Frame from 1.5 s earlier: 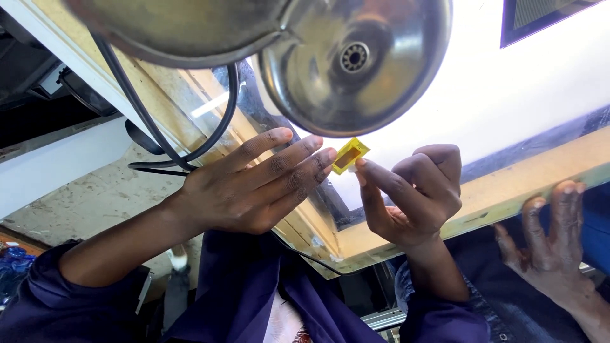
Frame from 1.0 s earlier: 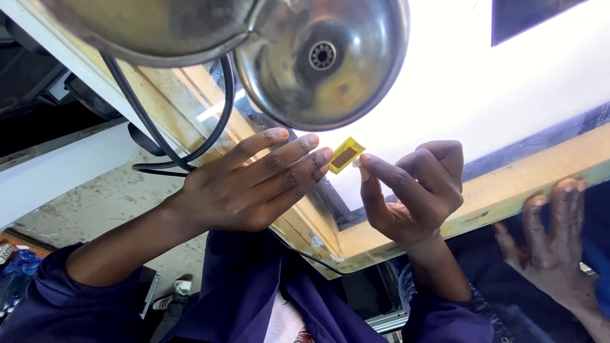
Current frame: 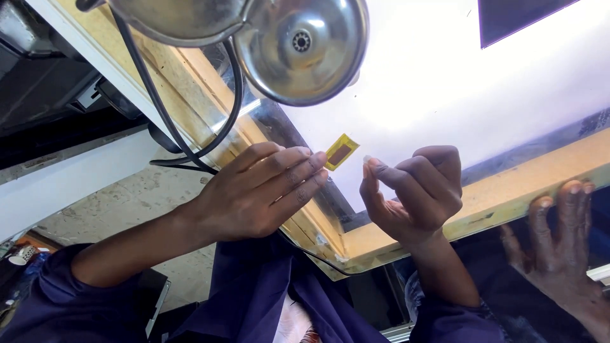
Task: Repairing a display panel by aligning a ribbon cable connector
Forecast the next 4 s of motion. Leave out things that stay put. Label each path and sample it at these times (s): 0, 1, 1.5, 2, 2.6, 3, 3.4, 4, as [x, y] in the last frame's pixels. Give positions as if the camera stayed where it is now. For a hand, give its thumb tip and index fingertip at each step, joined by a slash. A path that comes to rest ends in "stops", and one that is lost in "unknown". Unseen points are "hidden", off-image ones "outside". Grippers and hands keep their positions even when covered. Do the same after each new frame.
small yellow ribbon connector film: [340, 152] [330, 152] [326, 154] [322, 157] [334, 155] [333, 155] [335, 155] [338, 159]
small white cotton wad: [367, 159] [347, 150] [341, 150] [335, 150] [353, 151] [349, 159] [346, 169] hidden
left hand: [307, 185]/[324, 172] [295, 162]/[321, 141] unknown
right hand: [371, 158]/[372, 170] [343, 156]/[346, 165] [145, 228]/[156, 232] [344, 152]/[348, 168] [357, 153]/[360, 169] [356, 157]/[356, 172] [349, 167]/[358, 184] [341, 181]/[361, 201]

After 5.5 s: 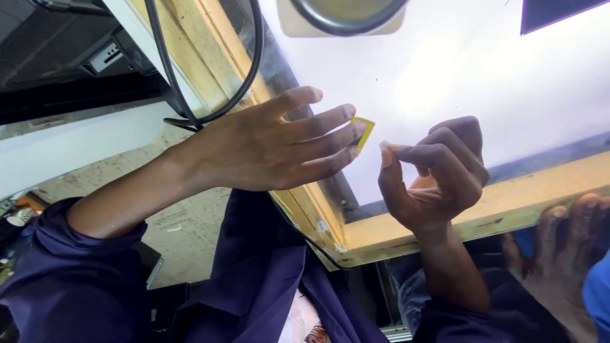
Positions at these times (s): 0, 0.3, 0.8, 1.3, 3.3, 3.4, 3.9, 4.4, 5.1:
small yellow ribbon connector film: [362, 133] [352, 134] [360, 134] [358, 133] hidden hidden [348, 138] [355, 140] [360, 137]
small white cotton wad: [384, 145] [374, 145] [361, 145] [348, 152] hidden hidden hidden hidden [355, 151]
left hand: [332, 139]/[355, 143] [344, 156]/[319, 124] [343, 132]/[331, 133] [338, 122]/[321, 136] unknown
right hand: [390, 141]/[393, 159] [382, 146]/[382, 160] [367, 142]/[367, 157] [353, 150]/[352, 168] outside [101, 197]/[112, 201] [345, 155]/[345, 172] [355, 157]/[356, 179] [363, 150]/[358, 166]

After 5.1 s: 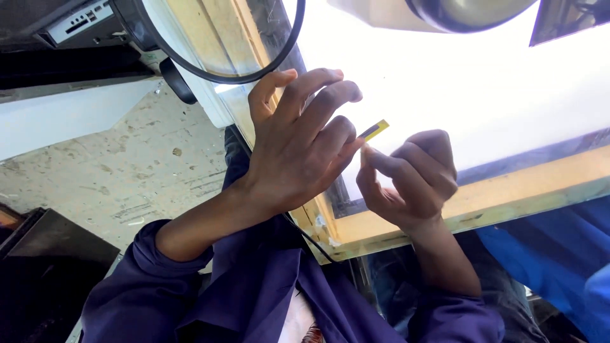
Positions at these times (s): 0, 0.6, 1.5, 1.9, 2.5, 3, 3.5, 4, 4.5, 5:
small yellow ribbon connector film: [374, 131] [379, 131] [385, 126] [385, 127] [383, 133] stops
small white cotton wad: [365, 145] [369, 146] [380, 147] [380, 147] [378, 143] [380, 147] [376, 148] [382, 144] hidden hidden
left hand: [353, 119]/[338, 137] [363, 123]/[343, 140] [377, 125]/[349, 139] [376, 125]/[350, 141] [373, 136]/[362, 136] [335, 111]/[373, 139] [313, 123]/[364, 149] [311, 124]/[363, 148] [314, 124]/[361, 148] [309, 118]/[361, 146]
right hand: [373, 144]/[368, 159] [374, 143]/[376, 164] [385, 145]/[389, 160] [386, 145]/[389, 162] [386, 141]/[381, 155] stops

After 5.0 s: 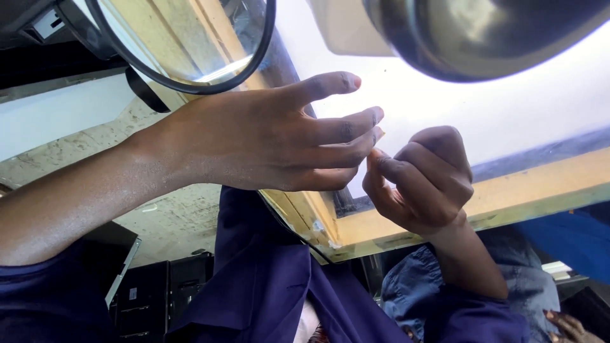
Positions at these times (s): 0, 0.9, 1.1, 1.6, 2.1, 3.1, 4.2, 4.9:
small yellow ribbon connector film: [379, 136] [381, 137] [380, 140] [371, 151] stops
small white cotton wad: hidden [378, 157] [376, 155] [378, 159] [375, 161] [364, 158] [360, 163] [361, 164]
left hand: [294, 120]/[353, 153] [294, 109]/[355, 154] [297, 108]/[352, 154] [298, 116]/[350, 158] [309, 122]/[343, 158] [308, 134]/[338, 156] [309, 134]/[335, 159] [315, 130]/[341, 159]
right hand: [377, 151]/[378, 165] [383, 154]/[382, 169] [381, 154]/[380, 170] [386, 159]/[386, 174] [380, 158]/[387, 180] [367, 162]/[371, 173] [368, 164]/[369, 175] [367, 164]/[372, 181]

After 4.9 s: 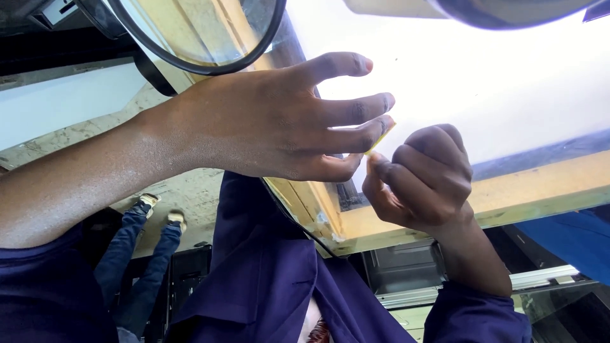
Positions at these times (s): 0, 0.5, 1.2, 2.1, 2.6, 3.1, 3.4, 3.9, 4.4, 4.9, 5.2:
small white cotton wad: [370, 153] [401, 145] [383, 139] [385, 136] [384, 134] [388, 135] [397, 141] [391, 133] [392, 136] [388, 132] [388, 133]
left hand: [324, 118]/[350, 148] [316, 125]/[344, 149] [317, 124]/[338, 148] [310, 117]/[339, 148] [310, 118]/[342, 147] [305, 112]/[345, 150] [315, 117]/[343, 149] [311, 116]/[365, 139] [318, 125]/[372, 136] stops
right hand: [376, 153]/[381, 171] [403, 145]/[411, 158] [387, 139]/[389, 155] [393, 135]/[394, 155] [391, 137]/[392, 152] [398, 136]/[399, 156] [405, 139]/[406, 154] [397, 133]/[398, 149] [397, 137]/[399, 152] [398, 128]/[396, 149] [397, 128]/[395, 148]

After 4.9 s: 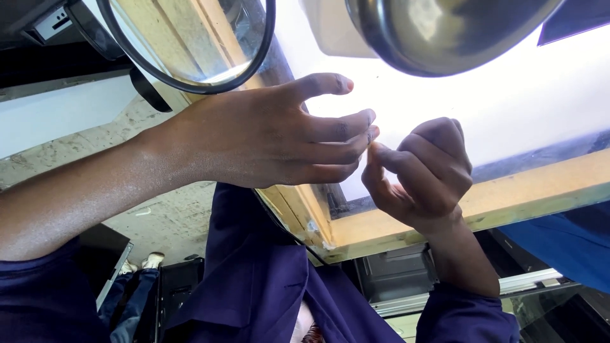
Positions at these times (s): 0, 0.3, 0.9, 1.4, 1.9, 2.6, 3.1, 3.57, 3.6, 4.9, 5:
small yellow ribbon connector film: hidden [368, 145] [368, 147] [363, 150] [363, 149] [364, 150] [367, 186] [356, 186] [356, 186] [362, 151] [361, 149]
small white cotton wad: [372, 144] [372, 144] [374, 143] [372, 144] [370, 146] [442, 165] [444, 223] [369, 249] [369, 248] [374, 145] [373, 146]
left hand: [312, 136]/[359, 144] [308, 135]/[359, 145] [309, 137]/[356, 148] [302, 130]/[351, 147] [307, 134]/[349, 148] [302, 126]/[348, 150] [351, 201]/[361, 198] [366, 277]/[365, 260] [363, 276]/[365, 260] [326, 155]/[358, 146] [330, 152]/[356, 142]
right hand: [380, 141]/[379, 159] [380, 140]/[379, 158] [382, 139]/[379, 159] [380, 140]/[378, 156] [383, 142]/[378, 157] [443, 163]/[451, 171] [454, 224]/[451, 226] [382, 238]/[369, 230] [380, 240]/[366, 229] [376, 146]/[381, 158] [374, 147]/[378, 158]

